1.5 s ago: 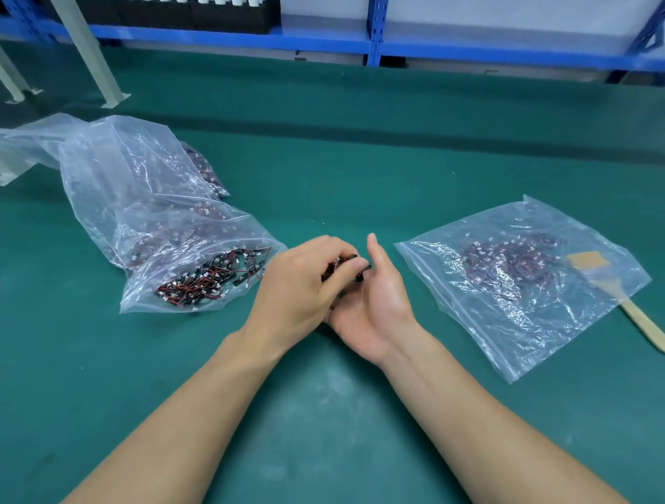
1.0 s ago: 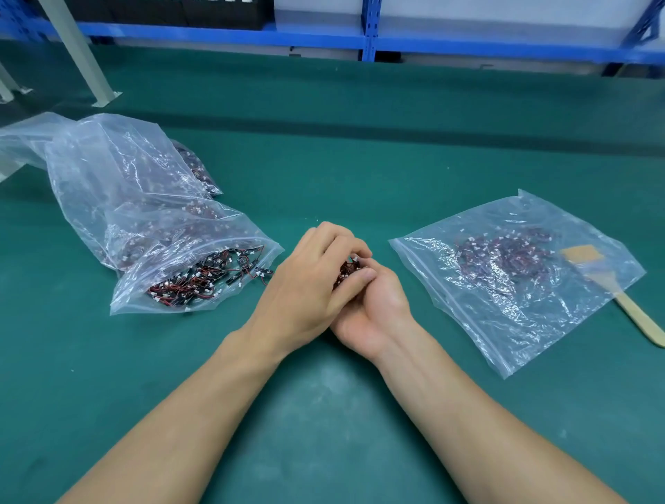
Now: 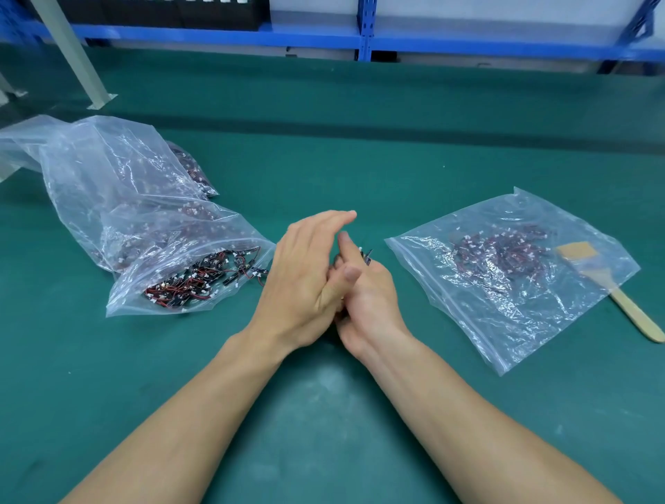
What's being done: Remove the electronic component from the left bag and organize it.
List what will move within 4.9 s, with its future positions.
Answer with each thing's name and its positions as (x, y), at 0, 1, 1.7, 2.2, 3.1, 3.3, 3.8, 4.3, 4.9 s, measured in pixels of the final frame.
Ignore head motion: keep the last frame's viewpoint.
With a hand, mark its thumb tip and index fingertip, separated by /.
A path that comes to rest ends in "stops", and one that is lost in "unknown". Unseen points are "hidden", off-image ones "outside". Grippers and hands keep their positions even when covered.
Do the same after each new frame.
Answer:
bunch of small wired components: (351, 270) (414, 251) (414, 252) (414, 252) (414, 253) (414, 253) (412, 254) (409, 257) (396, 272)
open clear zip bag of components: (188, 265) (188, 265) (163, 245) (159, 245) (184, 259) stops
small clump of wired components: (259, 274) (280, 285) (247, 260) (234, 259) hidden hidden hidden hidden hidden
small black component with red wire: hidden (306, 293) (306, 293) (306, 293) (308, 296) (308, 293) (331, 277) (335, 280) (322, 276)
left hand: (355, 252)/(353, 213) (266, 281)/(289, 275) (231, 263)/(247, 246) (221, 256)/(241, 245) (317, 299)/(319, 284) (312, 292)/(318, 288) (309, 289)/(319, 263) (333, 275)/(331, 262) (339, 262)/(344, 248)
right hand: (333, 236)/(338, 266) (388, 225)/(402, 268) (386, 227)/(399, 270) (385, 228)/(400, 270) (383, 229)/(395, 269) (384, 228)/(400, 270) (380, 238)/(409, 271) (375, 243)/(404, 276) (364, 262)/(401, 289)

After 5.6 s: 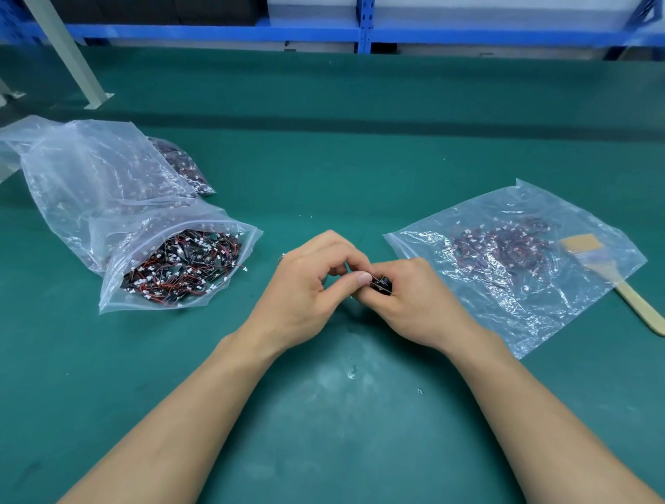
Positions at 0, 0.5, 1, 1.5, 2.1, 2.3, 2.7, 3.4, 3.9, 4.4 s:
bunch of small wired components: (381, 284) (388, 283) (407, 266) (409, 266) (414, 267) (410, 270) (406, 293) (403, 286) (396, 292) (400, 283)
small black component with red wire: hidden (362, 258) (341, 257) (350, 282) stops
left hand: (364, 274)/(364, 275) (345, 249)/(348, 250) (339, 258)/(338, 257) (350, 292)/(344, 277) (325, 278)/(327, 270) (340, 273)/(341, 256) (384, 291)/(384, 289) (367, 275)/(366, 281) (380, 287)/(383, 281) (370, 267)/(371, 271)
right hand: (353, 282)/(379, 303) (351, 283)/(389, 298) (375, 263)/(415, 283) (379, 264)/(418, 282) (384, 261)/(423, 280) (376, 263)/(419, 285) (381, 300)/(394, 312) (370, 292)/(411, 302) (374, 299)/(393, 311) (362, 285)/(403, 303)

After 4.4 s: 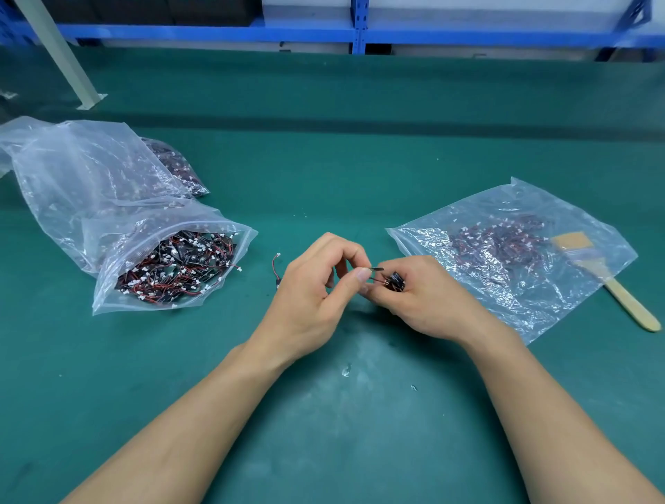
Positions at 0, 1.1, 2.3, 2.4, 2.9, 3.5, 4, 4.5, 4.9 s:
bunch of small wired components: (393, 282) (416, 263) (431, 249) (430, 251) (419, 273) (436, 257) (440, 258) (439, 255) (439, 248)
small black component with red wire: (374, 270) (346, 244) (368, 293) stops
small black component with red wire: hidden (374, 270) (392, 249) (392, 253) (395, 279) (402, 284) stops
left hand: (363, 266)/(364, 270) (337, 247)/(346, 239) (365, 287)/(362, 286) (364, 287)/(361, 286) (343, 262)/(342, 266) (295, 236)/(295, 240) (286, 235)/(287, 238) (288, 236)/(289, 241) (291, 235)/(294, 237)
right hand: (356, 284)/(396, 302) (380, 254)/(397, 288) (402, 237)/(414, 273) (402, 239)/(416, 275) (399, 265)/(427, 294) (407, 241)/(436, 280) (401, 262)/(449, 276) (399, 262)/(443, 275) (400, 243)/(435, 267)

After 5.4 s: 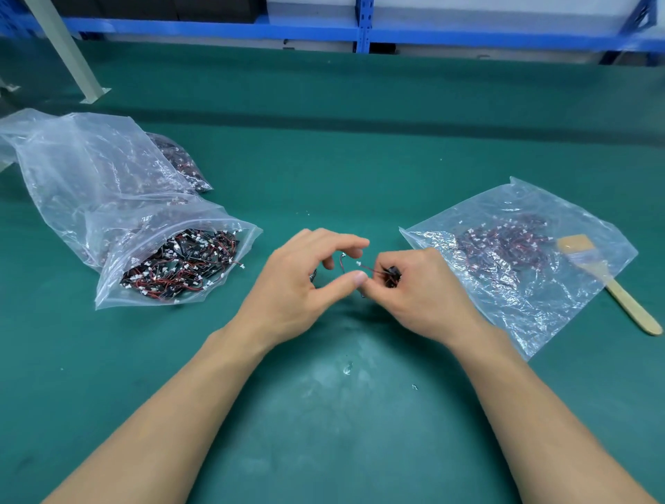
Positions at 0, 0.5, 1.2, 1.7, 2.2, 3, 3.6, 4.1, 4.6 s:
bunch of small wired components: (391, 276) (378, 279) (378, 279) (378, 279) (380, 276) (381, 276) (380, 277) (387, 273) (371, 285)
small black component with red wire: hidden hidden hidden hidden (340, 267) (332, 263) (338, 276) (300, 311) (279, 353)
left hand: (362, 273)/(365, 247) (342, 265)/(349, 269) (343, 273)/(353, 258) (341, 263)/(340, 267) (349, 269)/(349, 267) (346, 266)/(344, 267) (357, 277)/(357, 268) (291, 294)/(305, 287) (292, 311)/(299, 288)
right hand: (356, 277)/(386, 295) (342, 279)/(361, 289) (340, 280)/(366, 296) (340, 283)/(367, 294) (343, 283)/(365, 287) (351, 282)/(361, 290) (348, 288)/(366, 279) (350, 277)/(374, 283) (331, 293)/(359, 298)

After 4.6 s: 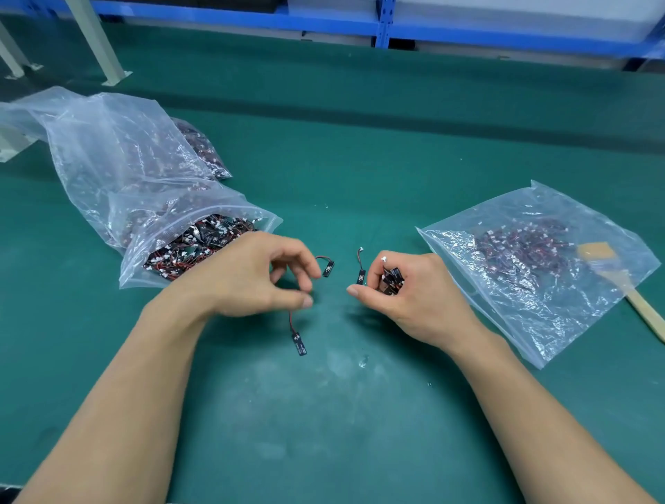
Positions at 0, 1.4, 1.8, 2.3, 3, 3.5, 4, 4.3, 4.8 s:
bunch of small wired components: (391, 281) (387, 281) (404, 271) (398, 276) (387, 287) (386, 289) (393, 283) (402, 275) (430, 252)
small black component with red wire: hidden (371, 252) (346, 266) (331, 333) (339, 336) stops
small black component with red wire: hidden hidden hidden hidden hidden hidden (382, 264) (363, 242) (372, 335)
left hand: (310, 301)/(319, 279) (355, 245)/(350, 246) (332, 249)/(326, 254) (328, 310)/(328, 317) (371, 270)/(368, 266) (379, 275)/(383, 267) (361, 253)/(358, 258) (339, 232)/(336, 238) (362, 317)/(363, 325)
right hand: (349, 286)/(377, 292) (347, 280)/(374, 292) (367, 268)/(391, 284) (358, 281)/(384, 288) (352, 295)/(378, 300) (351, 302)/(385, 303) (346, 294)/(377, 299) (357, 283)/(389, 294) (388, 236)/(407, 268)

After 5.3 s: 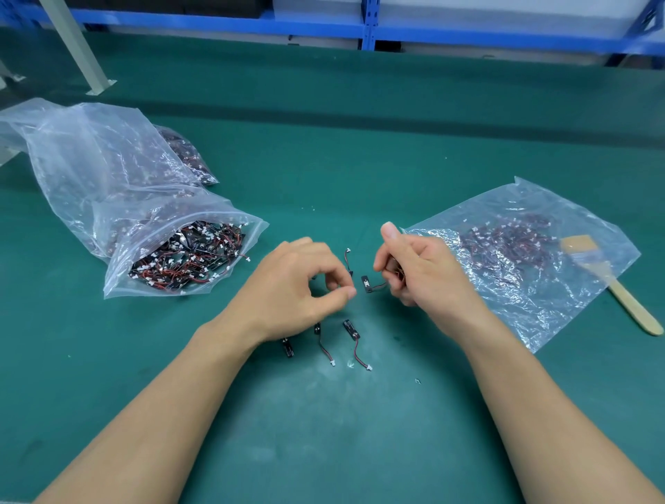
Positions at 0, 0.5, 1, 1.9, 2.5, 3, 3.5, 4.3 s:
bunch of small wired components: (400, 273) (385, 282) (382, 288) (415, 264) (421, 261) (443, 249) (389, 279) (396, 287)
left hand: (356, 291)/(350, 292) (366, 276)/(366, 272) (371, 269)/(373, 270) (379, 323)/(381, 323) (323, 244)/(328, 239) (293, 219)/(299, 215) (365, 275)/(376, 268) (380, 279)/(383, 275)
right hand: (381, 220)/(380, 270) (381, 228)/(357, 291) (376, 228)/(371, 295) (405, 209)/(394, 263) (409, 207)/(401, 259) (433, 202)/(423, 242) (370, 233)/(360, 284) (376, 235)/(350, 291)

